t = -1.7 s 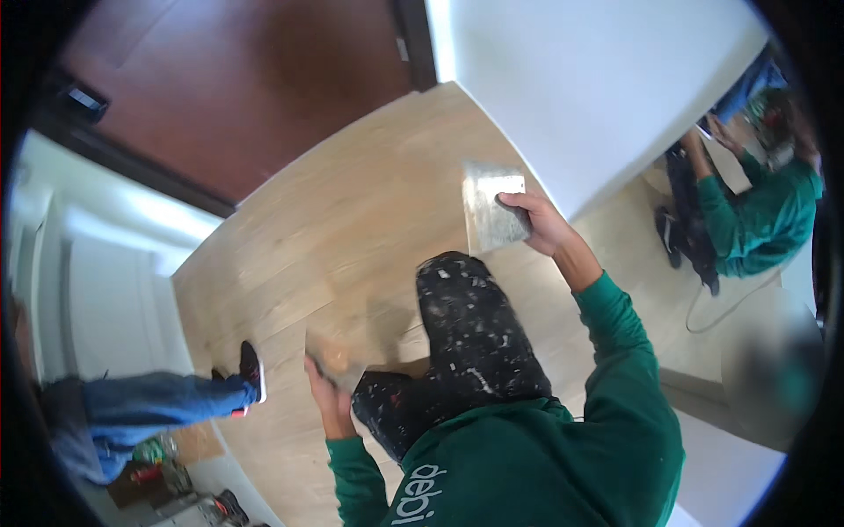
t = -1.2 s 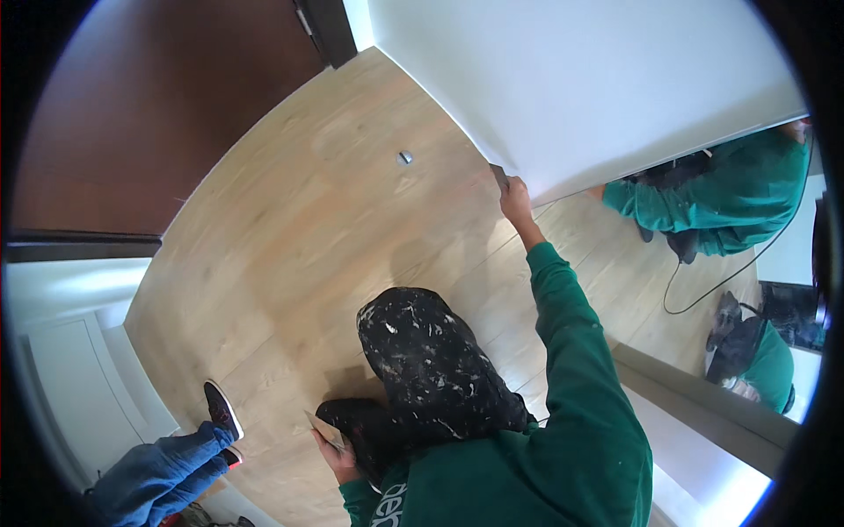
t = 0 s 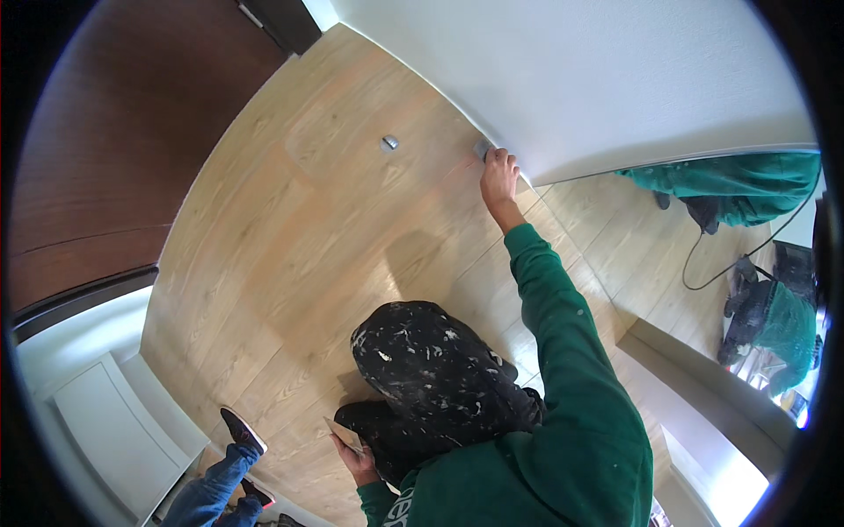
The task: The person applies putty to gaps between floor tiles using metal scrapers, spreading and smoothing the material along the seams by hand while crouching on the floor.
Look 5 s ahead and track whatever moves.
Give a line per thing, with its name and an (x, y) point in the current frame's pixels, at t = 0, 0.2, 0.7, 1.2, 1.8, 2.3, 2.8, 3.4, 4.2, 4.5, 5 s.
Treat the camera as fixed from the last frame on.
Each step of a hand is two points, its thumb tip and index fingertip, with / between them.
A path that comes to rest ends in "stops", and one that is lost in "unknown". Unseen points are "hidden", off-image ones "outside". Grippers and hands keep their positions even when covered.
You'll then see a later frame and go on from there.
gray metal scraper: (487, 153) (488, 155) (428, 199) (483, 150) (415, 212) (316, 513) (267, 510) (322, 428) (493, 145) (492, 145) (442, 191)
metal scraper with tan putty blob: (344, 436) (345, 435) (345, 432) (344, 435) (348, 430) (290, 467) outside (279, 452) (355, 429) stops
left hand: (330, 435)/(339, 425) (330, 436)/(340, 426) (331, 433)/(338, 424) (330, 436)/(339, 425) (330, 433)/(340, 419) (249, 463)/(264, 434) outside (269, 463)/(265, 446) (336, 433)/(345, 418) stops
right hand: (493, 166)/(494, 152) (491, 166)/(494, 154) (437, 213)/(435, 198) (488, 159)/(488, 151) (423, 222)/(421, 209) (346, 506)/outside (263, 511)/(244, 501) (297, 400)/(282, 398) (495, 148)/(496, 150) (494, 150)/(493, 147) (445, 203)/(445, 197)

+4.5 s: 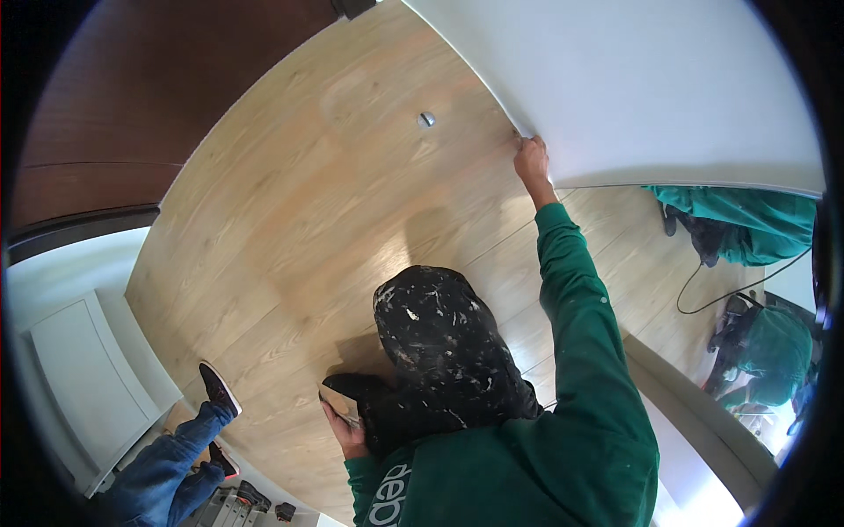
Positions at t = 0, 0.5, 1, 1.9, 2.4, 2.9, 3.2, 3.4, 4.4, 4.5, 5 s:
gray metal scraper: (521, 141) (466, 175) (521, 148) (412, 209) (295, 430) (292, 435) (315, 477) (308, 490) outside outside outside
metal scraper with tan putty blob: (340, 404) (339, 403) (341, 401) (350, 403) (326, 409) (313, 482) (272, 508) outside outside outside outside
left hand: (321, 402)/(333, 389) (320, 403)/(330, 389) (323, 402)/(334, 388) (330, 405)/(341, 387) (280, 426)/(291, 397) (287, 504)/(279, 475) outside/(275, 504) outside/(306, 524) outside outside outside
right hand: (523, 145)/(522, 143) (468, 187)/(468, 182) (520, 153)/(518, 145) (423, 219)/(421, 209) (342, 437)/(304, 457) (324, 436)/(290, 438) (303, 482)/(291, 458) (296, 496)/(282, 476) outside outside outside

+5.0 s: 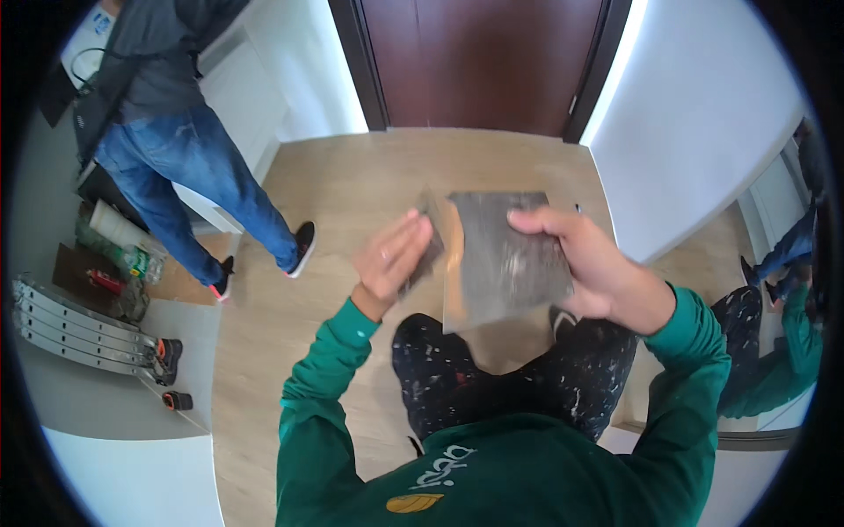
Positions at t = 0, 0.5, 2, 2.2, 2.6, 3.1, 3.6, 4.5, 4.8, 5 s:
gray metal scraper: (505, 257) (489, 226) (475, 296) (492, 296) (510, 296) (533, 294) (570, 235) (568, 223) (548, 274) (552, 285)
metal scraper with tan putty blob: (425, 244) (353, 253) (361, 244) (369, 243) (387, 236) (404, 234) (496, 234) (470, 224) (418, 225) (428, 225)
left hand: (421, 241)/(416, 228) (330, 256)/(336, 239) (345, 242)/(358, 235) (354, 237)/(364, 231) (373, 229)/(382, 224) (390, 225)/(401, 220) (470, 219)/(485, 220) (445, 215)/(453, 210) (403, 224)/(416, 216) (411, 220)/(425, 213)
right hand: (518, 207)/(485, 222) (495, 224)/(483, 222) (488, 298)/(478, 287) (501, 301)/(492, 289) (517, 300)/(509, 287) (543, 300)/(536, 285) (574, 240)/(574, 234) (572, 226)/(566, 225) (560, 278)/(552, 269) (556, 293)/(550, 281)

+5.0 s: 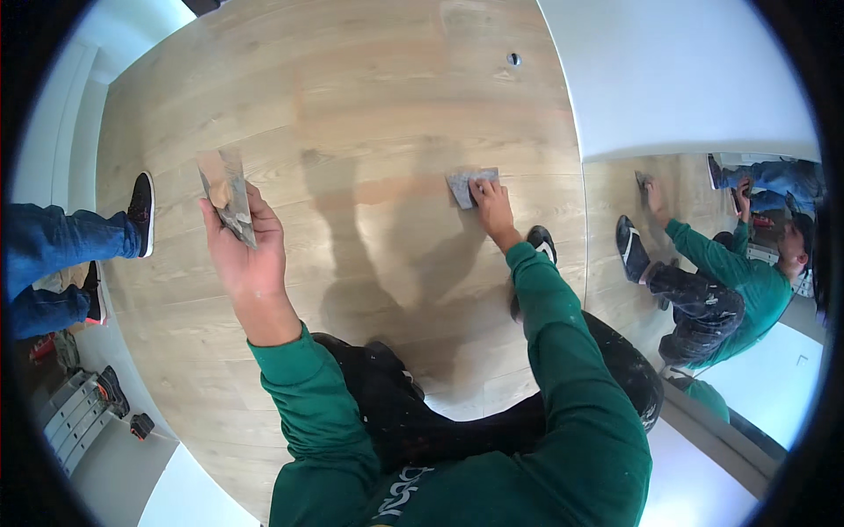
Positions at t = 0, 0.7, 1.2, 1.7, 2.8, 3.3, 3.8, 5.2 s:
gray metal scraper: (472, 187) (411, 184) (292, 213) (298, 158) (387, 160) (396, 86) (312, 186) (477, 173)
metal scraper with tan putty blob: (228, 195) (184, 246) (145, 332) (212, 225) (303, 219) (177, 230) (145, 339) (195, 246)
left hand: (198, 200)/(215, 179) (163, 253)/(172, 231) (134, 357)/(130, 331) (166, 236)/(190, 193) (314, 216)/(273, 184) (139, 279)/(156, 225) (137, 388)/(130, 348) (158, 277)/(162, 234)
right hand: (479, 198)/(469, 181) (406, 201)/(413, 193) (293, 231)/(300, 225) (308, 176)/(291, 163) (396, 102)/(364, 117) (400, 88)/(389, 83) (330, 192)/(308, 200) (483, 188)/(465, 186)

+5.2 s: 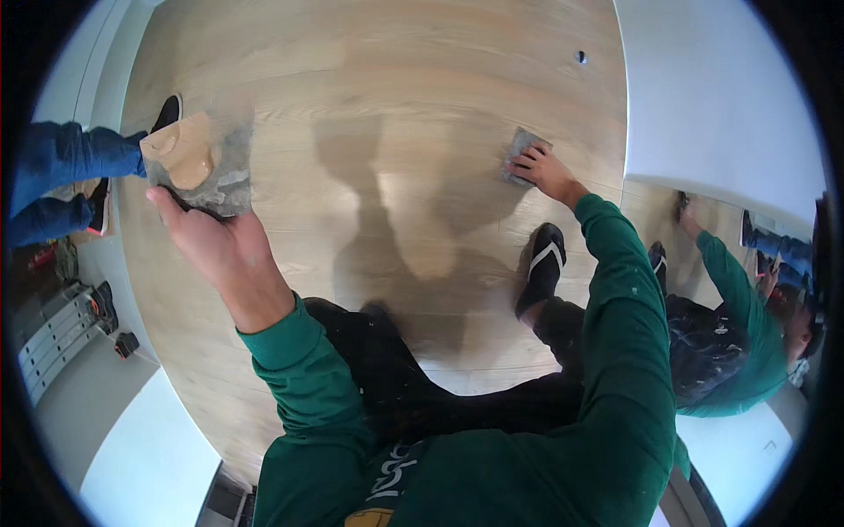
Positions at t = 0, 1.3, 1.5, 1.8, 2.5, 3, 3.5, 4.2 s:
gray metal scraper: (526, 157) (662, 236) (613, 285) (639, 310) (563, 177) (565, 184) (600, 180) (615, 206)
metal scraper with tan putty blob: (200, 163) (535, 160) (545, 220) (594, 281) (408, 96) (446, 120) (453, 127) (516, 138)
left hand: (153, 191)/(168, 145) (456, 148)/(507, 120) (471, 286)/(524, 184) (573, 294)/(598, 276) (354, 96)/(386, 77) (395, 96)/(428, 90) (409, 95)/(440, 92) (483, 93)/(514, 92)
right hand: (528, 173)/(510, 166) (696, 247)/(680, 217) (659, 274)/(622, 252) (675, 286)/(643, 269) (574, 192)/(566, 168) (568, 194)/(565, 173) (599, 195)/(599, 175) (621, 219)/(621, 200)

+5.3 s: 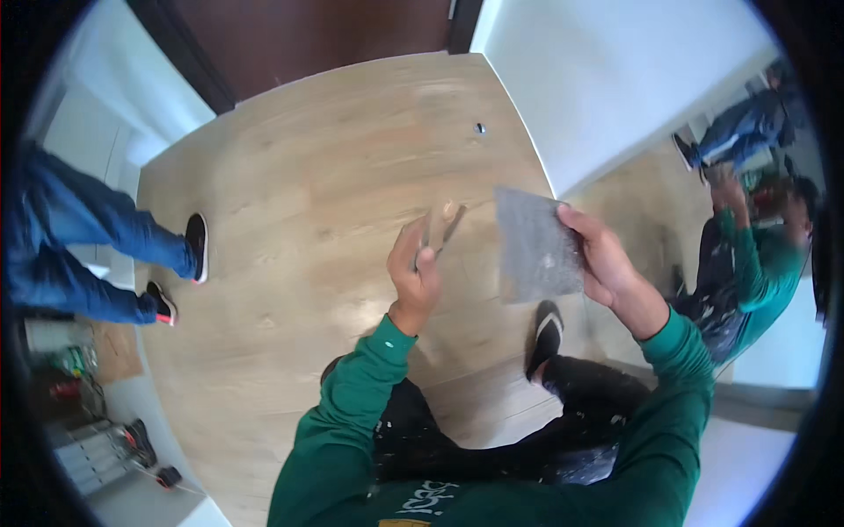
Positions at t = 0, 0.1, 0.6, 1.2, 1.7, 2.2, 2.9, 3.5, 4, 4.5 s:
gray metal scraper: (539, 245) (520, 252) (568, 219) (561, 216) (553, 219) (553, 218) (520, 224) (471, 235) (555, 223) (549, 218)
metal scraper with tan putty blob: (438, 232) (446, 234) (451, 220) (392, 213) (395, 205) (399, 209) (396, 208) (393, 210) (391, 216) (394, 217)
left hand: (428, 238)/(439, 214) (447, 257)/(443, 217) (442, 212)/(442, 200) (373, 194)/(387, 191) (384, 187)/(398, 182) (388, 191)/(404, 183) (374, 190)/(390, 186) (367, 195)/(386, 190) (373, 198)/(387, 196) (379, 197)/(394, 195)
right hand: (575, 202)/(549, 209) (552, 215)/(521, 224) (585, 199)/(564, 198) (561, 220)/(561, 219) (550, 226)/(551, 224) (550, 225)/(553, 222) (519, 232)/(520, 231) (476, 241)/(474, 236) (554, 231)/(557, 225) (551, 227)/(554, 222)

